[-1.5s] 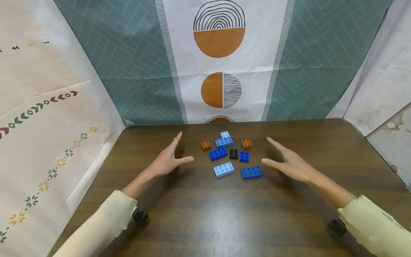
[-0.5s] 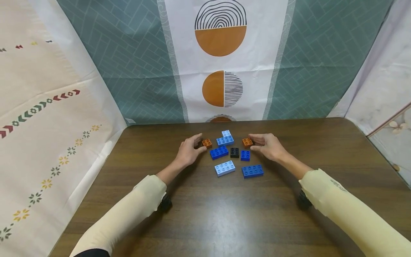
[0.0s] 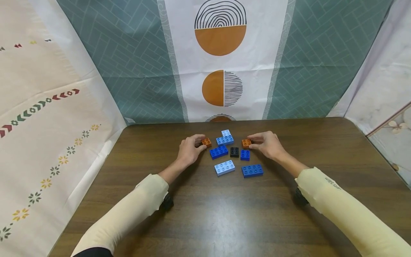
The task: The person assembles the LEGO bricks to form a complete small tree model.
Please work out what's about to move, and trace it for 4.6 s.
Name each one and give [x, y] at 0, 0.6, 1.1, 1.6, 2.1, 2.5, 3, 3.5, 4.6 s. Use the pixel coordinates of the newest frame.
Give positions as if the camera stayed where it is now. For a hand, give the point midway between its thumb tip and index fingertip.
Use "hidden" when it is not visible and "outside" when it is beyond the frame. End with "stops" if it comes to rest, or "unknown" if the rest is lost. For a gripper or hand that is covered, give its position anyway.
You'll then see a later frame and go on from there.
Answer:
orange square LEGO brick: [207, 143] [207, 140] [216, 153] [226, 171] [229, 179] stops
orange square LEGO brick: [246, 143] [246, 144] [238, 164] [233, 181] [231, 187] stops
left hand: [204, 141] [204, 141] [214, 154] [223, 171] [227, 180] [228, 182] stops
right hand: [248, 142] [246, 144] [238, 165] [231, 180] stops

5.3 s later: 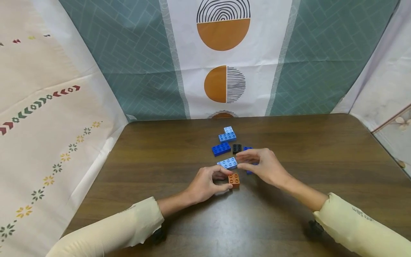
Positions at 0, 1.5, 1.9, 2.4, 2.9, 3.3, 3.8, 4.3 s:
black square LEGO brick: [237, 148] [237, 149] [238, 145] [237, 146] [236, 164] [236, 175] stops
right hand: [235, 162] [236, 147] [236, 143] [236, 145] [235, 163] [234, 173] [234, 176] [234, 177]

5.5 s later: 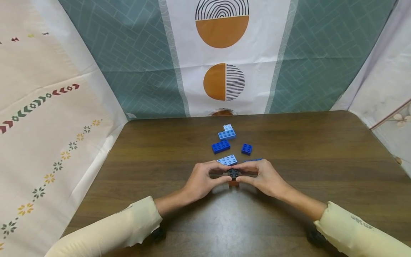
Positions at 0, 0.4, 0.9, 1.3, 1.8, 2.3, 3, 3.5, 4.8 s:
left hand: [229, 174] [229, 175] [229, 174] [229, 174] [229, 174] [227, 169] [219, 146] [222, 155] [224, 162]

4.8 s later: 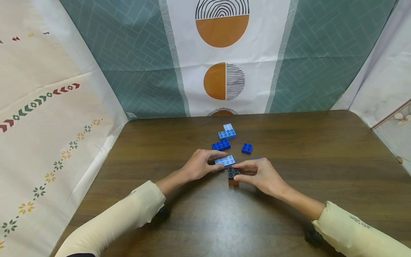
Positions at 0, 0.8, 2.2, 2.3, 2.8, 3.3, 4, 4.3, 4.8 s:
pale blue long LEGO brick: [225, 161] [218, 163] [222, 172] stops
left hand: [224, 161] [216, 162] [222, 172] [222, 172] [225, 173] [229, 172] stops
right hand: [232, 173] [232, 174] [232, 173] [232, 173] [229, 173] [230, 173] [233, 174] [245, 152] [252, 156]

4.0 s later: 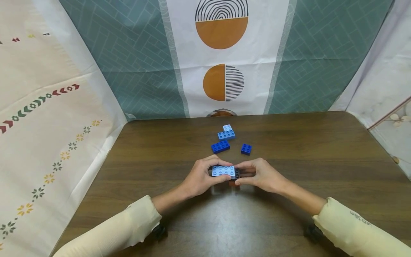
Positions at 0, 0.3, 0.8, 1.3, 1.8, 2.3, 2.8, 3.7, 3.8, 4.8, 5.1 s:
dark blue long LEGO brick: hidden [254, 165] [254, 165] [254, 165] [254, 165] [253, 163] [249, 165] [246, 171] stops
right hand: [233, 174] [245, 153] [251, 156] [250, 163] [249, 164] [249, 162] [244, 164] [236, 171] [236, 172] [233, 173] [232, 173]

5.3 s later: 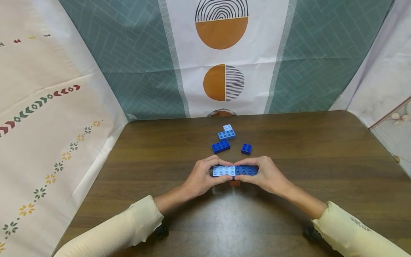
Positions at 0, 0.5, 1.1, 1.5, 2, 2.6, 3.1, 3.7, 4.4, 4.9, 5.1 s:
medium blue long LEGO brick: [227, 135] [227, 135] [227, 135] [227, 135] [227, 135] [227, 135] [224, 136] [224, 142] [230, 162] [231, 168] [231, 168]
left hand: [230, 173] [230, 173] [218, 136] [216, 130] [221, 132] [222, 135] [219, 135] [218, 142] [222, 162] [223, 168] [223, 168]

